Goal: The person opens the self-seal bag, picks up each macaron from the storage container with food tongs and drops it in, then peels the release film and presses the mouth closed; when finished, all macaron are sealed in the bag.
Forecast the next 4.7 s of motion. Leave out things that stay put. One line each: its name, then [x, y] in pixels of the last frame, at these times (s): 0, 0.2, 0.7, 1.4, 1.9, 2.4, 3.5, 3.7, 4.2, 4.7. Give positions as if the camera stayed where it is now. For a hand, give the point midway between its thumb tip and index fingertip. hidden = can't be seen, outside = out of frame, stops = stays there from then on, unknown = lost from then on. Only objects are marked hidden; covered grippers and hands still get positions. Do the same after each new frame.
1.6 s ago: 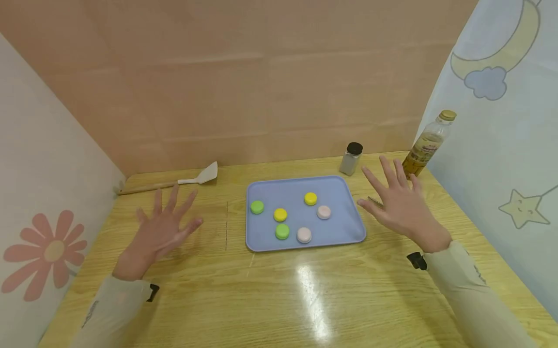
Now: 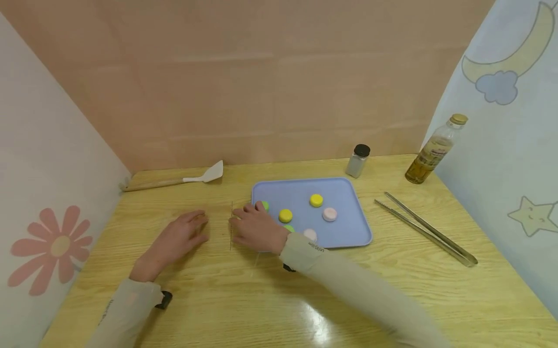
left hand: [209, 230] [210, 228] [210, 229] [208, 233] [207, 233] [207, 232] [202, 224] stops

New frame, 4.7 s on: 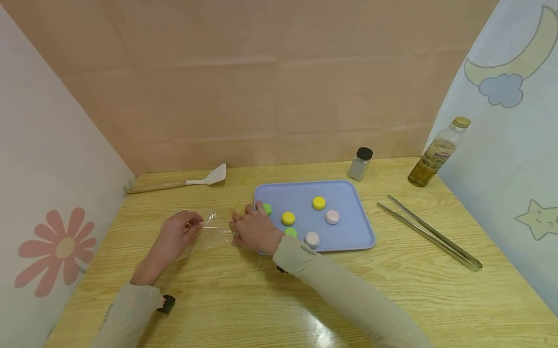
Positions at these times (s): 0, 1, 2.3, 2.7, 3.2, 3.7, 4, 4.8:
right hand: [233, 237] [236, 228] [357, 238] [401, 248] [461, 264] [501, 270] [508, 272] [470, 255]

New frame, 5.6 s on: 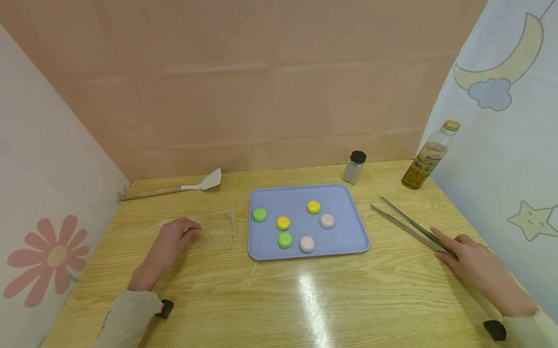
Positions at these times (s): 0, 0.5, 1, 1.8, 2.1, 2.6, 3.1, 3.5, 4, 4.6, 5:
metal food tongs: [422, 233] [420, 232] [421, 228] [417, 224] [403, 230] [384, 239] [375, 235] [368, 232] [366, 233] [368, 229] [350, 229]
pink macaron: [327, 220] [327, 220] [327, 220] [327, 220] [327, 220] [327, 220] [327, 220] [327, 220] [325, 221] [325, 217] [307, 219]
right hand: [441, 245] [439, 245] [446, 239] [449, 237] [436, 243] [414, 249] [404, 246] [397, 244] [396, 244] [396, 241] [377, 239]

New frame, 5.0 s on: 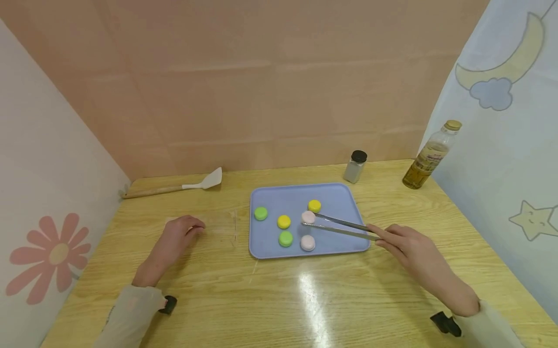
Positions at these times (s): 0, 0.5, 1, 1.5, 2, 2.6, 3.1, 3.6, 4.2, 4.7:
metal food tongs: [350, 228] [320, 232] [287, 233] [272, 231] [257, 232] [242, 234] [238, 236] [243, 235] [277, 231] [317, 233]
pink macaron: [308, 217] [278, 223] [246, 230] [233, 231] [218, 233] [205, 239] [201, 242] stops
right hand: [377, 238] [343, 238] [310, 239] [291, 236] [276, 235] [260, 236] [255, 239] [264, 237] [302, 235] [343, 239]

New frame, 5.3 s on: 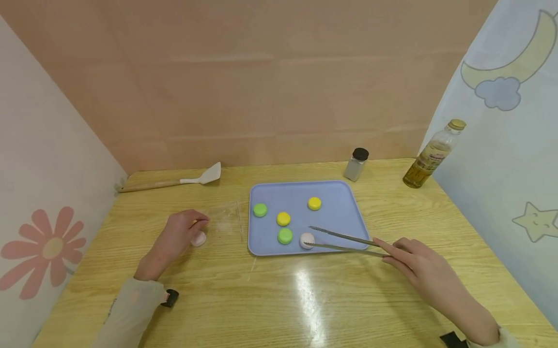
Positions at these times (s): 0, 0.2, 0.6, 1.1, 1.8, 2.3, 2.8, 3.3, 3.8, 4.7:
metal food tongs: [352, 244] [357, 246] [359, 247] [350, 246] [350, 246] [349, 243] [319, 232] [292, 226] [275, 224] [249, 224]
pink macaron: [307, 240] [307, 240] [307, 240] [307, 240] [307, 238] [304, 233] [277, 224] [251, 223] [235, 224] [211, 226]
right hand: [385, 254] [391, 257] [394, 259] [384, 257] [382, 257] [380, 254] [350, 239] [318, 233] [297, 228] [269, 227]

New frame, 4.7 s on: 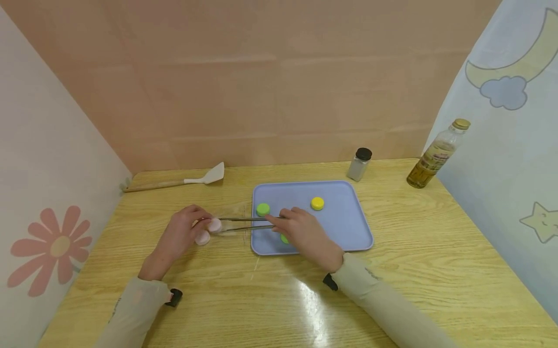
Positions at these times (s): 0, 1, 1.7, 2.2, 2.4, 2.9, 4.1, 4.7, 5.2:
metal food tongs: [253, 223] [245, 222] [247, 222] [268, 225] [281, 225] [320, 236] [337, 245] [329, 243] [327, 244]
right hand: [273, 227] [262, 226] [261, 226] [289, 231] [305, 232] [345, 244] [366, 255] [357, 253] [353, 253]

